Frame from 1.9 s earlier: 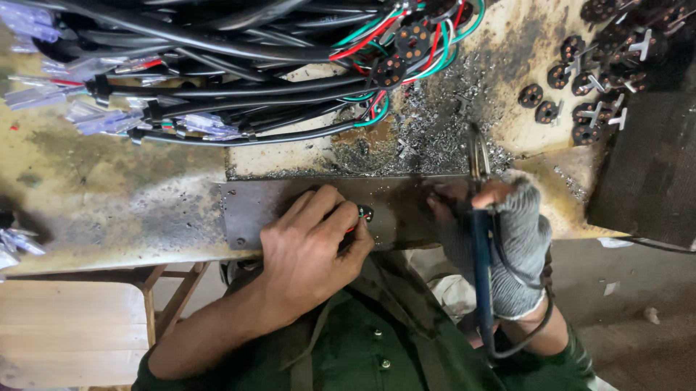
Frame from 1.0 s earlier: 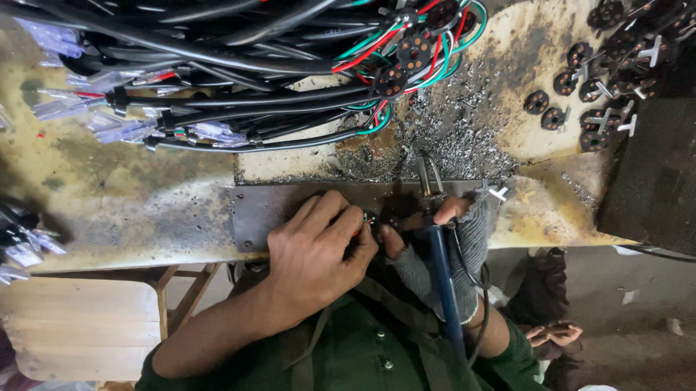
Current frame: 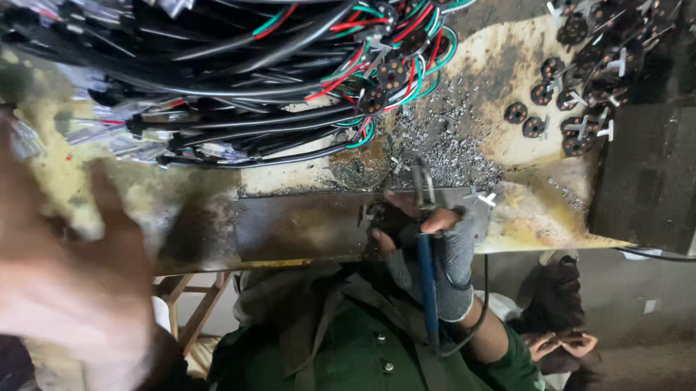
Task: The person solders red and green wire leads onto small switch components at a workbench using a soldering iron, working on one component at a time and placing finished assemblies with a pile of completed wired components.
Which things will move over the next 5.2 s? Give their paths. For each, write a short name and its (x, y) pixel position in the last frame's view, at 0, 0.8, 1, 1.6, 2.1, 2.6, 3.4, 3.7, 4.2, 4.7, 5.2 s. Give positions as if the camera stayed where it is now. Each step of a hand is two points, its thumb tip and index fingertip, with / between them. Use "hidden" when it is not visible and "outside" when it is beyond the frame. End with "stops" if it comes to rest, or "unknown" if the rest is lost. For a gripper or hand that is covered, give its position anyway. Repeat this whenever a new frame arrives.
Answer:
blue-handled soldering iron: (426, 252) (467, 261) (472, 261) (454, 252) (451, 251) (452, 252) (443, 252) (416, 259) (449, 286) (463, 302) (462, 311)
black cable with red and green leads: hidden hidden hidden (339, 268) (349, 251) (338, 257) (324, 217) (330, 197) (337, 263) (350, 254) (351, 252)
left hand: (99, 215)/(73, 200) (20, 317)/(17, 321) (185, 306)/(167, 316) (359, 278)/(347, 265) (369, 247)/(362, 234) (373, 244)/(367, 235) (344, 198)/(338, 194) (344, 179)/(336, 180) (365, 250)/(363, 242) (372, 243)/(360, 239) (377, 242)/(363, 238)
right hand: (378, 237)/(404, 216) (443, 270)/(447, 230) (461, 257)/(477, 226) (400, 248)/(444, 228) (394, 238)/(420, 226) (398, 238)/(441, 224) (393, 239)/(436, 225) (408, 238)/(409, 238) (418, 261)/(435, 254) (435, 272)/(441, 269) (440, 274)/(446, 273)

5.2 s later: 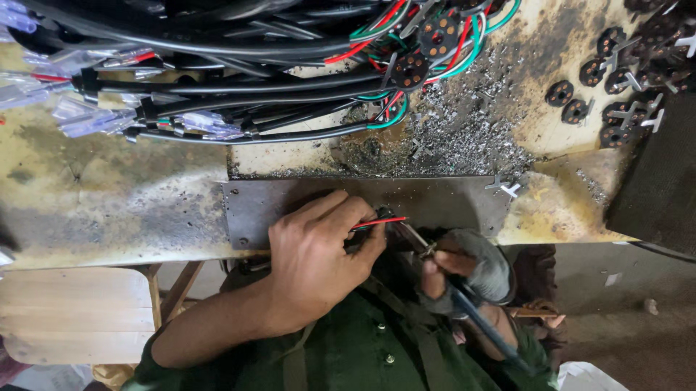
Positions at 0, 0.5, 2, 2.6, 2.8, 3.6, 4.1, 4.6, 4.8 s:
blue-handled soldering iron: (457, 293) (461, 298) (435, 281) (430, 280) (429, 279) (450, 260) (445, 258) (440, 251) (442, 253)
black cable with red and green leads: (351, 236) (357, 237) (361, 237) (361, 235) (360, 235) (357, 234) (346, 248) (356, 210) (328, 188)
round black switch disc: (384, 214) (384, 214) (384, 214) (384, 214) (384, 214) (384, 214) (390, 205) (386, 204) (368, 184)
left hand: (379, 225)/(365, 221) (382, 225)/(367, 222) (384, 227)/(367, 224) (383, 226)/(368, 222) (384, 226)/(368, 222) (374, 235)/(363, 221) (376, 232)/(377, 217) (356, 202)/(349, 203) (340, 165)/(328, 177)
right hand: (437, 255)/(443, 255) (436, 265)/(436, 266) (421, 267)/(433, 255) (400, 262)/(421, 254) (399, 266)/(417, 256) (397, 228)/(431, 221) (397, 222)/(416, 214) (390, 222)/(434, 212) (389, 222)/(432, 214)

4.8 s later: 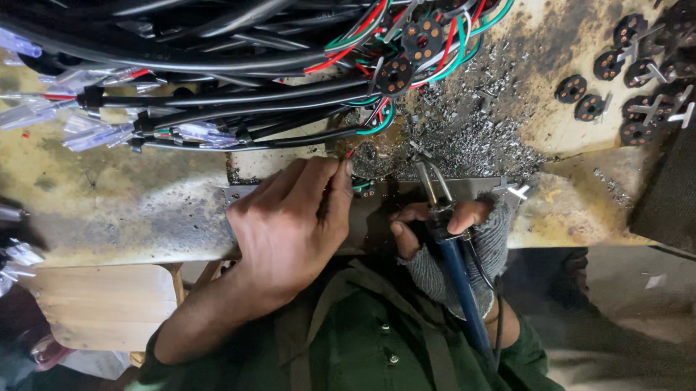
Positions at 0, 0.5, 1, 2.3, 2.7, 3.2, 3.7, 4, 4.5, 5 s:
blue-handled soldering iron: (452, 255) (433, 262) (421, 264) (457, 301) (472, 291) (461, 295) (613, 140) (600, 168) (556, 230) (476, 250)
black cable with red and green leads: (332, 190) (342, 235) (338, 254) (371, 234) (371, 235) (365, 235) (361, 234) (363, 235) (367, 236) (369, 239)
round black switch disc: (364, 188) (371, 216) (367, 212) (376, 218) (376, 215) (374, 214) (376, 214) (377, 217) (380, 218) (383, 218)
round black switch disc: (608, 65) (608, 65) (608, 65) (608, 65) (608, 65) (608, 65) (600, 75) (596, 80) (605, 117) (605, 117)
left hand: (344, 167)/(332, 179) (359, 216)/(348, 227) (370, 247)/(369, 245) (380, 223)/(371, 210) (376, 226)/(370, 214) (376, 225)/(366, 218) (376, 219)/(364, 213) (375, 225)/(365, 217) (376, 227)/(370, 218) (379, 228)/(369, 223)
right hand: (399, 223)/(442, 216) (449, 241)/(420, 239) (418, 236)/(420, 231) (443, 272)/(450, 267) (435, 304)/(441, 258) (453, 261)/(450, 258) (568, 101)/(654, 78) (533, 143)/(624, 110) (485, 186)/(562, 170) (418, 222)/(458, 215)

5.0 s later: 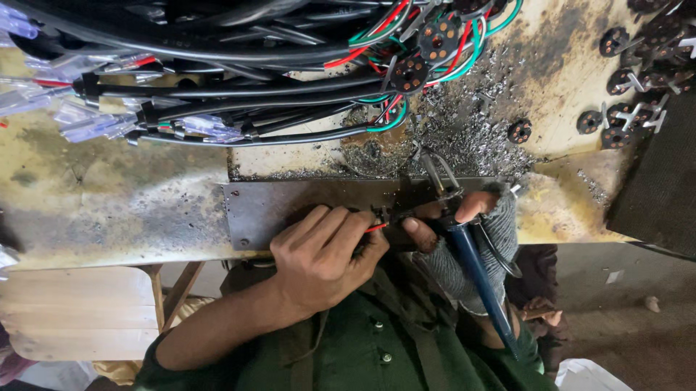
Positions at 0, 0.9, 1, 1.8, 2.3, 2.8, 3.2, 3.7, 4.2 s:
blue-handled soldering iron: (465, 248) (448, 243) (446, 243) (424, 263) (424, 260) (445, 291) (430, 305) (450, 292) (439, 303)
black cable with red and green leads: (363, 238) (354, 240) (352, 240) (369, 223) (366, 220) (373, 220) stops
right hand: (409, 221)/(448, 214) (401, 220)/(426, 214) (400, 219)/(424, 216) (420, 239)/(397, 209) (412, 225)/(379, 213) (416, 254)/(423, 255) (411, 267)/(416, 267) (415, 267)/(423, 264) (421, 270)/(421, 270)

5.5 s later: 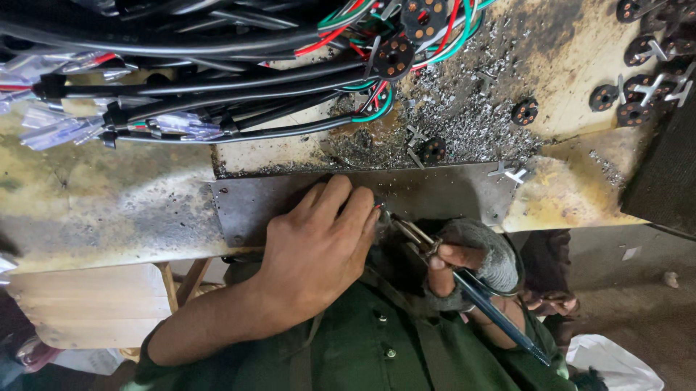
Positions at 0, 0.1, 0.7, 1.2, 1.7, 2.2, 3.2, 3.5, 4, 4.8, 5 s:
blue-handled soldering iron: (462, 285) (451, 291) (451, 290) (445, 305) (444, 298) (468, 210) (459, 246) (468, 244) (465, 247) (465, 237) (425, 248)
round black switch disc: (432, 150) (432, 150) (432, 150) (432, 150) (432, 150) (419, 175) (400, 211) (399, 212) (403, 210) (384, 194) (380, 191)
left hand: (377, 216)/(361, 214) (376, 217)/(360, 215) (370, 224)/(359, 218) (372, 223)/(359, 219) (373, 218)/(358, 218) (369, 212)/(361, 206) (375, 213)/(365, 210) (377, 217)/(366, 215) (376, 217)/(365, 216) (253, 136)/(233, 132) (15, 207)/(19, 226)
right hand: (434, 250)/(430, 255) (437, 246)/(433, 254) (426, 265)/(427, 263) (418, 270)/(432, 269) (431, 265)/(431, 269) (432, 180)/(476, 184) (403, 220)/(452, 208) (403, 220)/(441, 210) (408, 216)/(420, 213) (422, 193)/(449, 191) (409, 217)/(411, 211)

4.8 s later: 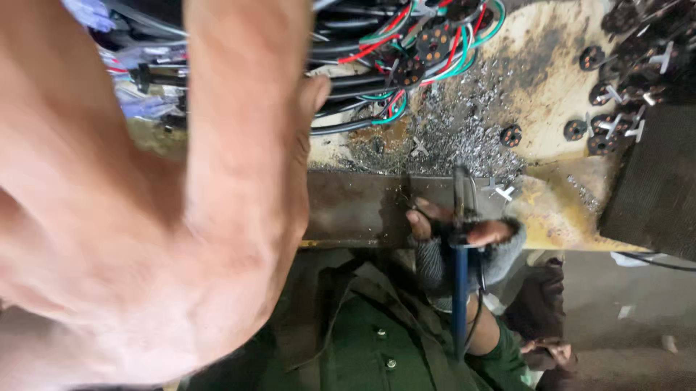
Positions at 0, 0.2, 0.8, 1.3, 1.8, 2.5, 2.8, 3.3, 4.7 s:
blue-handled soldering iron: (460, 264) (422, 275) (455, 260) (492, 251) (446, 257) (458, 259) (447, 271) (457, 257) (437, 311)
black cable with red and green leads: hidden hidden hidden (373, 258) (366, 247) (368, 235) (339, 242) (348, 251) (352, 244)
left hand: (287, 132)/(272, 126) (47, 193)/(45, 211) (18, 244)/(24, 248) (325, 282)/(339, 261) (377, 257)/(364, 244) (379, 238)/(377, 215) (376, 226)/(372, 217) (379, 237)/(376, 224) (378, 237)/(371, 223)
right hand: (420, 219)/(446, 219) (407, 244)/(409, 239) (425, 252)/(468, 221) (448, 228)/(486, 227) (407, 237)/(437, 223) (402, 235)/(443, 231) (390, 239)/(403, 229) (402, 235)/(431, 225) (424, 275)/(430, 270)

